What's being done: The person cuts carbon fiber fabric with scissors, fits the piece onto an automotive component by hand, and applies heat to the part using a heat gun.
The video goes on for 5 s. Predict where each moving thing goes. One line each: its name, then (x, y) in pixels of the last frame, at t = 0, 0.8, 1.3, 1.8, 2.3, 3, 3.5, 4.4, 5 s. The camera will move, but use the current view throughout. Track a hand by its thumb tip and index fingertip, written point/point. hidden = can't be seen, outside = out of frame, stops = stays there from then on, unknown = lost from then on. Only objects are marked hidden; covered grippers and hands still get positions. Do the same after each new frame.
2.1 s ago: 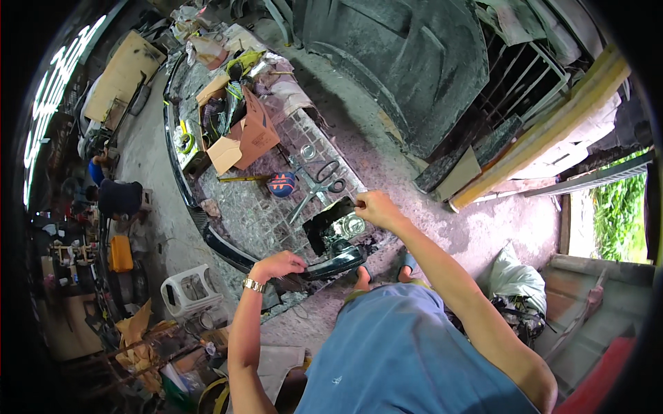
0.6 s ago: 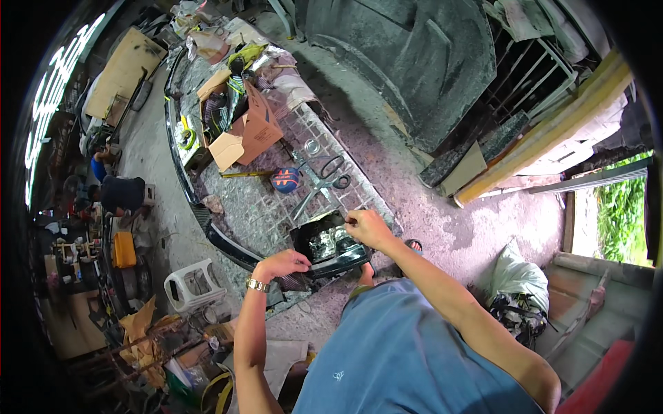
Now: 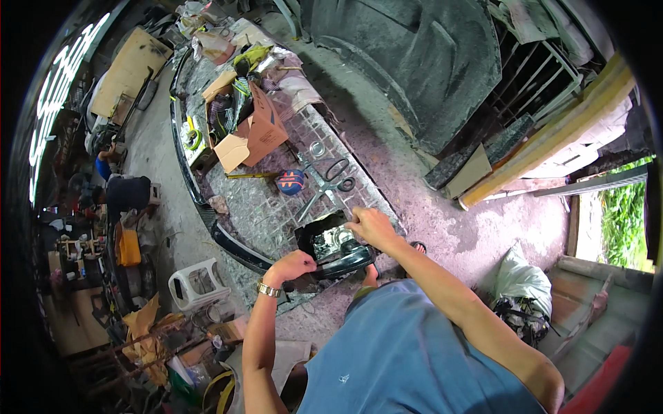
carbon fiber piece with yellow tape edge: (304, 284) (298, 313) (335, 259) (327, 257) (324, 258) (333, 256) (332, 257) (323, 258) (378, 294)
left hand: (315, 267)/(314, 265) (301, 284)/(305, 281) (340, 241)/(338, 240) (338, 244)/(337, 240) (337, 245)/(334, 242) (343, 242)/(341, 240) (342, 242)/(341, 240) (334, 240)/(336, 237) (366, 264)/(361, 246)
right hand: (349, 224)/(355, 219) (342, 215)/(339, 207) (336, 206)/(334, 204) (340, 213)/(334, 210) (345, 213)/(339, 213) (349, 214)/(347, 209) (347, 213)/(345, 208) (358, 201)/(358, 195) (398, 268)/(386, 261)

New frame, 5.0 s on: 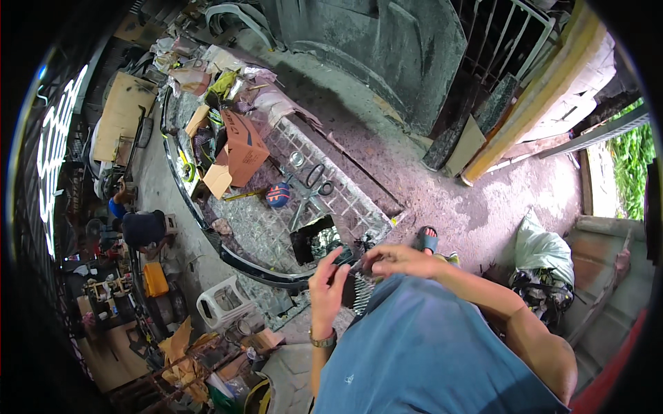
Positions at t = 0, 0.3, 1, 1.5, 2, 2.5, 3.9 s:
carbon fiber piece with yellow tape edge: (360, 292) (374, 273) (402, 276) (408, 253) (398, 258) (380, 291) (363, 242)
left hand: (345, 264)/(337, 248) (353, 261)/(355, 249) (386, 275)/(389, 277) (376, 319)/(383, 323) (361, 331)/(366, 335) (321, 355)/(324, 350) (358, 249)/(353, 258)
right hand: (376, 264)/(367, 258) (382, 272)/(376, 271) (401, 271)/(407, 273) (412, 245)/(411, 247) (406, 253)/(402, 253) (386, 289)/(383, 290) (389, 251)/(375, 250)

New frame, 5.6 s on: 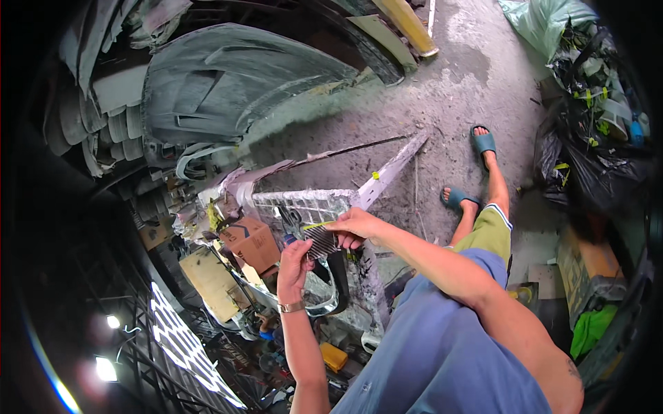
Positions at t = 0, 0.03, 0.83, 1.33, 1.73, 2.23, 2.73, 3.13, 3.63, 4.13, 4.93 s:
carbon fiber piece with yellow tape edge: (321, 239) (319, 238) (285, 237) (285, 253) (289, 258) (289, 272) (284, 291) (291, 313) (295, 313) (313, 255) (313, 241)
left hand: (308, 238)/(307, 245) (307, 236)/(305, 244) (277, 244)/(278, 251) (276, 261)/(280, 268) (281, 267)/(284, 274) (284, 281)/(289, 287) (284, 301)/(292, 308) (294, 322)/(299, 323) (298, 323)/(305, 328) (305, 267)/(312, 277) (304, 252)/(309, 259)
right hand: (327, 223)/(338, 232) (326, 220)/(337, 230) (339, 225)/(336, 226) (363, 252)/(340, 240) (371, 254)/(346, 234) (370, 250)/(346, 235) (385, 244)/(360, 227) (379, 246)/(353, 228) (373, 240)/(347, 225) (315, 215)/(322, 219) (309, 221)/(319, 225)

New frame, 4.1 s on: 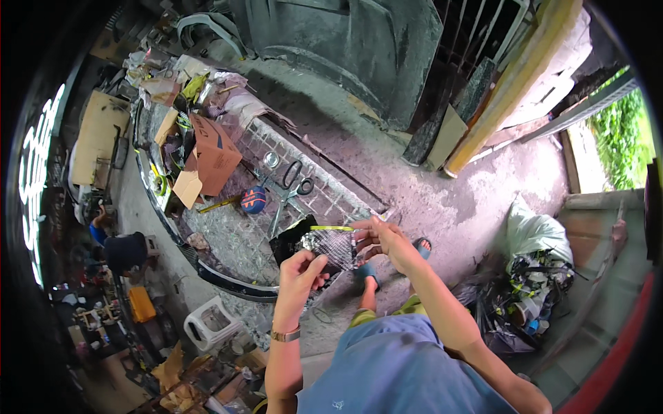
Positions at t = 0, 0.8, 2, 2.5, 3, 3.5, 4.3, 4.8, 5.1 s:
carbon fiber piece with yellow tape edge: (331, 246) (340, 234) (338, 236) (333, 240) (328, 244) (328, 243) (326, 246) stops
left hand: (320, 253)/(315, 266) (329, 237)/(324, 247) (329, 236)/(323, 243) (324, 242)/(317, 249) (320, 247)/(313, 256) (321, 247)/(315, 255) stops
right hand: (372, 219)/(357, 222) (351, 215)/(349, 224) (353, 226)/(348, 235) (346, 228)/(340, 233) (340, 226)/(336, 233) (338, 227)/(333, 232) (336, 232)/(333, 235) (333, 236)/(330, 236) (332, 238)/(331, 238)

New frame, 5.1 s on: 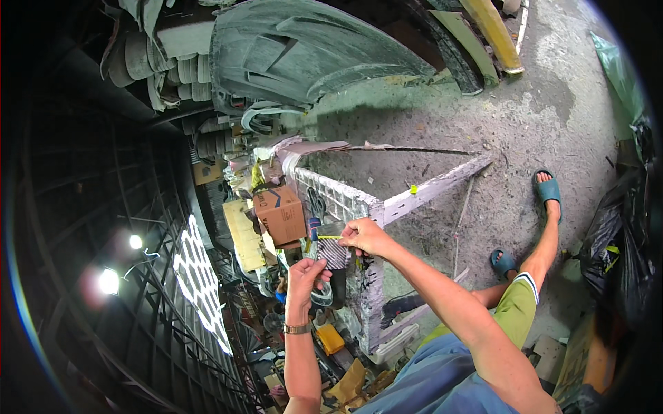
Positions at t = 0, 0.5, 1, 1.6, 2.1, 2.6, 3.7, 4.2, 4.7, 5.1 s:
carbon fiber piece with yellow tape edge: (333, 253) (333, 255) (334, 256) (342, 260) (357, 259) (377, 253) (375, 244) (371, 245) (358, 244) (357, 245)
left hand: (323, 257)/(321, 266) (323, 259)/(322, 267) (325, 259)/(324, 267) (304, 267)/(314, 265) (329, 270)/(330, 266) (345, 269)/(339, 265) (343, 260)/(330, 251) stops
right hand: (339, 241)/(344, 239) (354, 240)/(351, 222) (356, 274)/(337, 254) (361, 273)/(337, 254) (378, 264)/(346, 242) (385, 264)/(355, 245) (376, 265)/(347, 243) (370, 265)/(345, 242) (336, 258)/(346, 236) (332, 257)/(348, 236)

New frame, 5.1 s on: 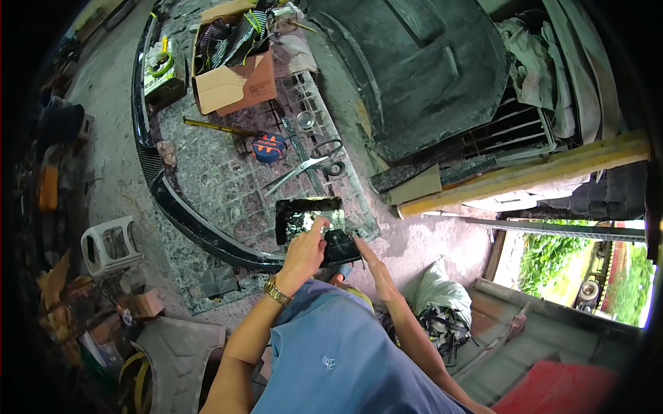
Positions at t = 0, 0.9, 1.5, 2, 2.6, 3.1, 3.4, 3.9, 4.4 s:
carbon fiber piece with yellow tape edge: (354, 248) (355, 245) (359, 243) (354, 247) (343, 256) (337, 248) (329, 249) (329, 252) (330, 256)
left hand: (322, 239)/(324, 223) (322, 236)/(325, 219) (323, 236)/(326, 218) (321, 238)/(325, 218) (318, 232)/(322, 217) (299, 238)/(305, 214) (299, 240)/(304, 213) (301, 244)/(304, 217) (302, 245)/(306, 219)
right hand: (371, 260)/(358, 239) (380, 272)/(363, 247) (377, 264)/(363, 245) (372, 257)/(356, 236) (384, 288)/(382, 273) (357, 270)/(361, 244) (346, 267)/(347, 241) stops

